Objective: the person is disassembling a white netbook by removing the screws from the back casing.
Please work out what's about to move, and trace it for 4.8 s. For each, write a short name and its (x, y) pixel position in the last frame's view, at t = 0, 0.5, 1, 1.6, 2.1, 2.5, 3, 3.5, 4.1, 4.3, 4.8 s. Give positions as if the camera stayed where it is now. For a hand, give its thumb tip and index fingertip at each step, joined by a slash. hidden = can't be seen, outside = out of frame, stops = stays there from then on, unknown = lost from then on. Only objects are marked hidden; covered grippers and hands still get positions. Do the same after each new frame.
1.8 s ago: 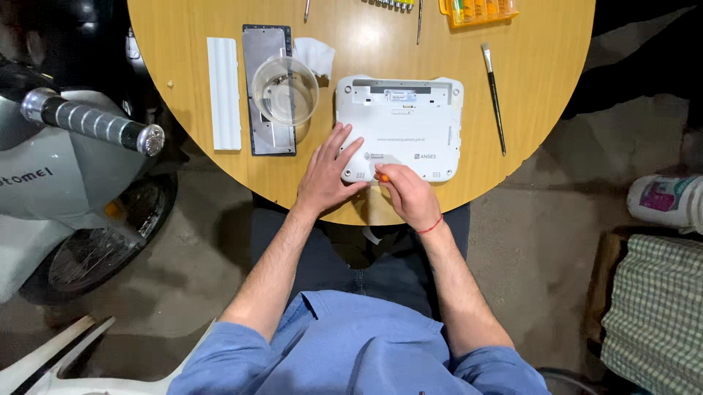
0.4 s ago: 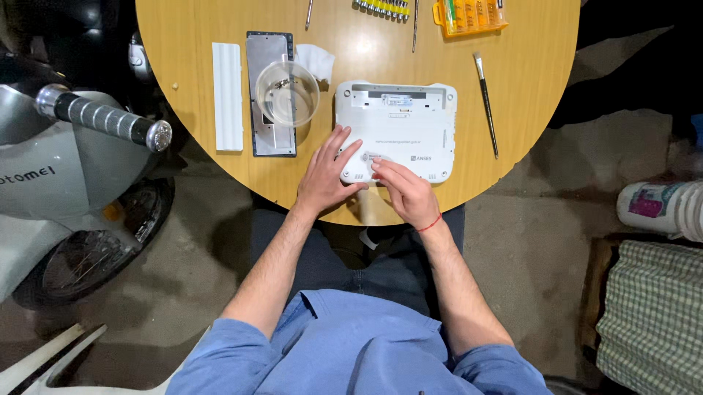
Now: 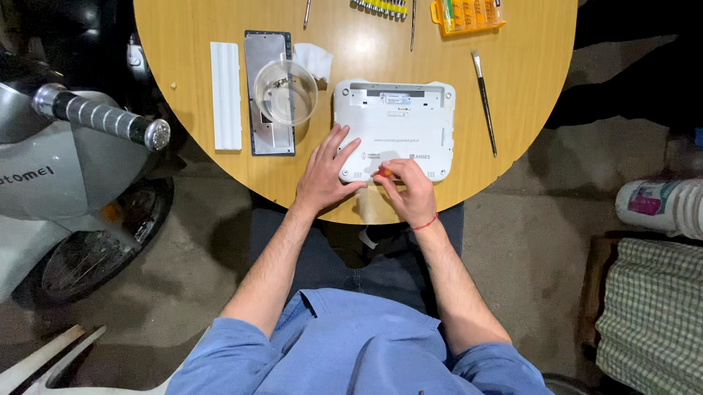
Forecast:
orange-handled screwdriver: (383, 172) (376, 178) (374, 178) (373, 178) (374, 181) (379, 182) (409, 150) (400, 152) (393, 149) (380, 149) (344, 140)
clear plastic cup: (286, 92) (286, 92) (286, 92) (286, 92) (286, 92) (286, 92) (286, 92) (284, 96) (294, 128) (303, 138) (307, 138)
left hand: (368, 188)/(360, 140) (369, 187)/(360, 140) (367, 187)/(360, 141) (367, 186)/(359, 141) (368, 187)/(358, 141) (369, 190)/(359, 141) (337, 151)/(342, 145) (273, 107)/(235, 89) (272, 147)/(262, 122) (285, 156)/(272, 133) (333, 177)/(276, 120)
right hand: (377, 176)/(382, 163) (379, 179)/(369, 166) (371, 181)/(372, 172) (375, 182)/(367, 176) (371, 185)/(369, 179) (377, 184)/(378, 174) (415, 162)/(426, 152) (414, 159)/(418, 146) (407, 159)/(415, 145) (393, 158)/(404, 140) (353, 141)/(353, 127)

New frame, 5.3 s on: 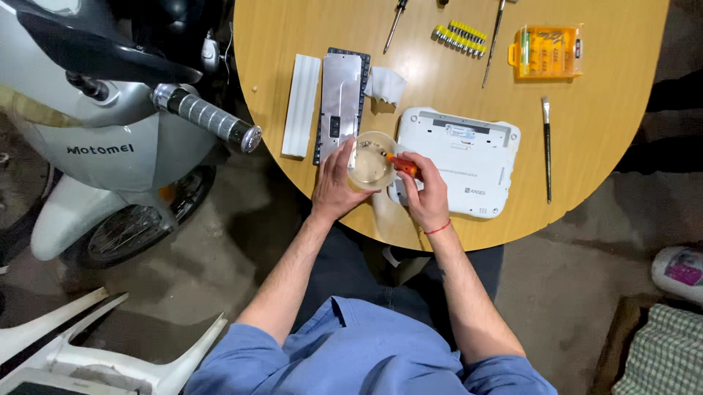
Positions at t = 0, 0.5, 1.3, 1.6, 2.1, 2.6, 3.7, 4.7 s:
orange-handled screwdriver: (402, 165) (404, 166) (397, 169) (401, 167) (440, 164) (470, 178) (484, 188) (473, 200)
left hand: (382, 192)/(351, 140) (381, 191)/(351, 138) (381, 190)/(352, 137) (381, 190)/(350, 137) (375, 182)/(366, 157) (432, 185)/(439, 166) (448, 189)/(448, 184) (439, 186)/(438, 184)
right hand: (402, 171)/(407, 154) (399, 168)/(406, 159) (390, 170)/(397, 161) (394, 166)/(402, 157) (454, 162)/(454, 156) (488, 176)/(483, 169) (497, 187)/(495, 180) (469, 204)/(482, 194)

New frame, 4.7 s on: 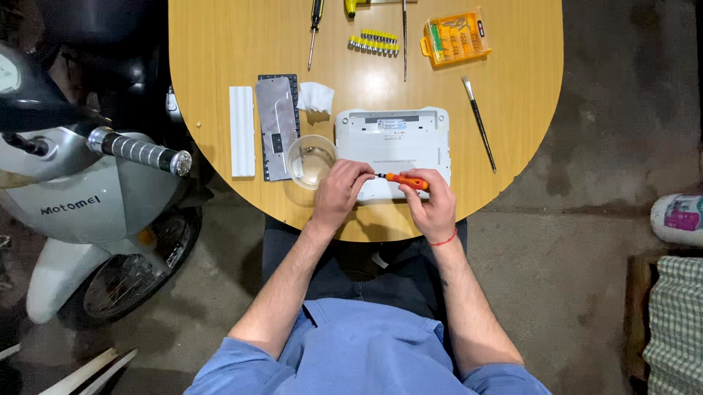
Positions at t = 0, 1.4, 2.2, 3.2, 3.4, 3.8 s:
orange-handled screwdriver: (403, 180) (393, 182) (455, 190) (443, 192) (440, 192) (434, 191)
clear plastic cup: (311, 161) (304, 141) stops
left hand: (373, 175)/(372, 173) (323, 166)/(287, 116) (394, 205)/(384, 169) (396, 199)/(383, 170) stops
right hand: (400, 184)/(409, 172) (395, 185)/(400, 172) (458, 192)/(474, 170) (438, 194)/(448, 173) (433, 194)/(443, 171) (429, 195)/(432, 174)

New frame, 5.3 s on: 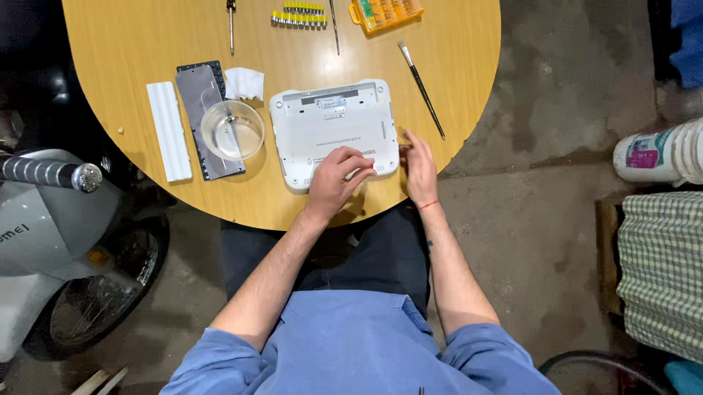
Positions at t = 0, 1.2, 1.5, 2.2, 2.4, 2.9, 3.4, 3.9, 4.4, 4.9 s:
right hand: (412, 150)/(405, 130) (377, 147)/(381, 125) stops

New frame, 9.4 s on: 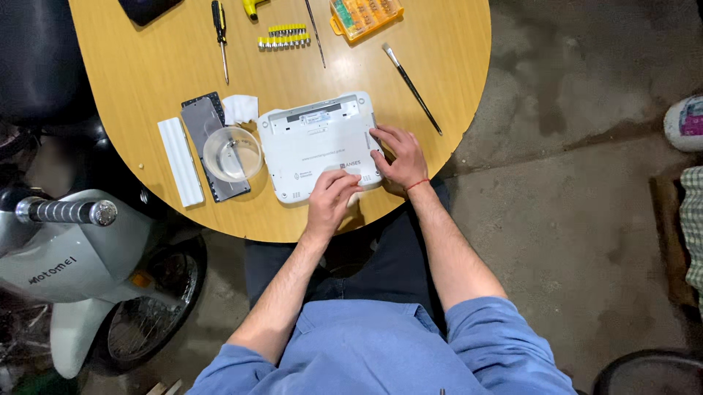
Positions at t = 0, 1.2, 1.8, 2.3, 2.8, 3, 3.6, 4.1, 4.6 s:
left hand: (359, 185)/(359, 176) (357, 187)/(364, 176) (359, 185)/(368, 171) (359, 183)/(368, 173) (358, 185)/(365, 178) (358, 185)/(368, 179) (360, 185)/(369, 177) (354, 185)/(364, 178) (342, 183)/(360, 180)

